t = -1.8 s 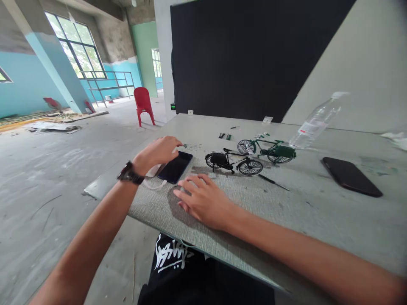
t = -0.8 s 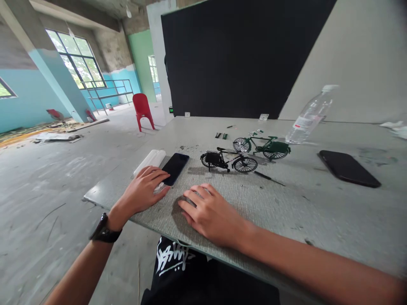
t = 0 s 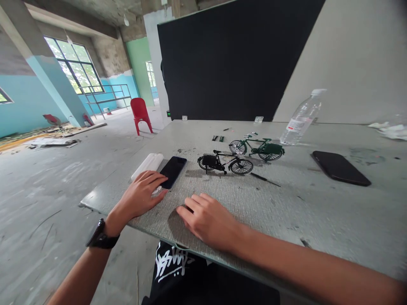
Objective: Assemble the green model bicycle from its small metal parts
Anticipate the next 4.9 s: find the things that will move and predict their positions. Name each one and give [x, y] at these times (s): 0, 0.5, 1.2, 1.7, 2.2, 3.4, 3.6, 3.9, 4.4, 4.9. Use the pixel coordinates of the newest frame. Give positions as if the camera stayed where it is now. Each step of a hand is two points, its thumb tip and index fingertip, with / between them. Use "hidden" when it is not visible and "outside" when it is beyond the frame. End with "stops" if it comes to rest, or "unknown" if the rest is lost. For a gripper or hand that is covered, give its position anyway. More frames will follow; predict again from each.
left hand: [167, 189]/[169, 179] [167, 190]/[169, 179] [167, 190]/[170, 179] [167, 190]/[169, 179] [159, 190]/[161, 179] [218, 182]/[214, 172] [232, 196]/[219, 193] [232, 204]/[219, 201] [233, 196]/[223, 192] [233, 195]/[227, 191]
right hand: [185, 218]/[183, 214] [184, 219]/[182, 214] [184, 218]/[182, 214] [185, 218]/[182, 214] [186, 217]/[181, 214] [260, 159]/[261, 160] [254, 173]/[258, 174] [236, 188]/[238, 188] [236, 187]/[238, 189] [243, 183]/[247, 185]

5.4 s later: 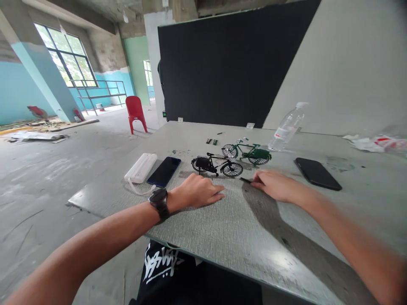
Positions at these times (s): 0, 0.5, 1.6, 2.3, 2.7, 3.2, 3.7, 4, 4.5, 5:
small black screwdriver: [249, 182] [254, 180] [231, 177] stops
right hand: [251, 182]/[256, 186] [252, 181]/[256, 185] [229, 175]/[230, 174] [225, 182]/[226, 183] [225, 183]/[228, 184] [224, 182]/[226, 183] [227, 182]/[226, 183] [225, 183]/[226, 184] [227, 183]/[228, 186] [220, 182]/[224, 182]

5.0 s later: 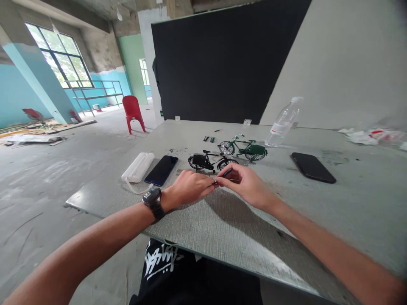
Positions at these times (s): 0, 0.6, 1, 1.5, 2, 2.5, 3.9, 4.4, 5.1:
small black screwdriver: [225, 175] [229, 178] [263, 172] [261, 174] [257, 174] [259, 173] [255, 175] stops
left hand: [216, 186]/[208, 186] [212, 186]/[208, 187] [212, 187]/[205, 185] [201, 166]/[203, 153] [199, 164]/[201, 155] [197, 162]/[200, 156] [158, 196]/[155, 180] [163, 203]/[163, 199] [157, 188]/[157, 170]
right hand: [216, 178]/[220, 178] [218, 179]/[224, 180] [249, 179]/[252, 174] [252, 178]/[253, 178] [251, 178]/[251, 179] [247, 176]/[250, 175] [242, 177]/[247, 178] stops

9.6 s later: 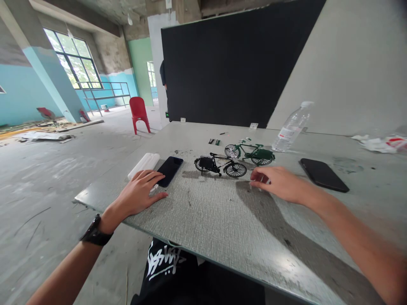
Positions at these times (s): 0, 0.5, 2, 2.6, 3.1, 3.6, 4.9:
small black screwdriver: [263, 181] [264, 182] [263, 181] [263, 182] [267, 182] hidden [247, 188]
left hand: [167, 193]/[167, 177] [167, 194]/[167, 177] [166, 194]/[167, 177] [167, 193]/[167, 177] [177, 198]/[175, 180] [225, 211]/[223, 192] [227, 190]/[226, 190]
right hand: [249, 182]/[253, 183] [250, 181]/[255, 182] [257, 182]/[263, 182] [257, 183]/[263, 182] [259, 183]/[265, 185] [259, 179]/[262, 184] [236, 193]/[238, 197]

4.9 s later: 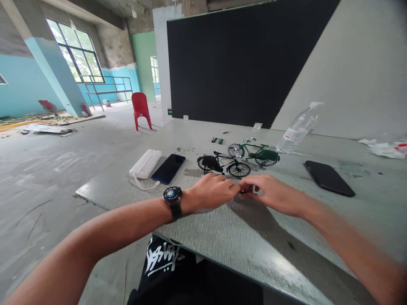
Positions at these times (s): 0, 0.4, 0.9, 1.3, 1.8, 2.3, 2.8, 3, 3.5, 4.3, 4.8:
small black screwdriver: [251, 189] [252, 188] [260, 182] [272, 180] [241, 193] [241, 192] [244, 186] [245, 185] [247, 181] [246, 186] [244, 186]
tiny silver metal part: [233, 199] [233, 199] [233, 199] [233, 199] [229, 197] hidden hidden hidden hidden [230, 181] [229, 183]
left hand: [230, 190]/[229, 190] [234, 193]/[229, 192] [235, 194]/[228, 192] [228, 193]/[216, 194] [229, 204]/[213, 200] [230, 201]/[220, 196] [231, 191]/[225, 187] [231, 187]/[221, 185] [229, 184]/[220, 183] [229, 186]/[221, 183] [228, 188]/[222, 185]
right hand: [240, 194]/[242, 197] [243, 192]/[242, 196] [251, 181]/[252, 188] [258, 184]/[262, 185] [233, 199]/[231, 199] [228, 195]/[233, 198] [229, 186]/[228, 190] [230, 184]/[226, 186] [234, 181]/[235, 185] [232, 183]/[234, 188] [232, 184]/[233, 190]

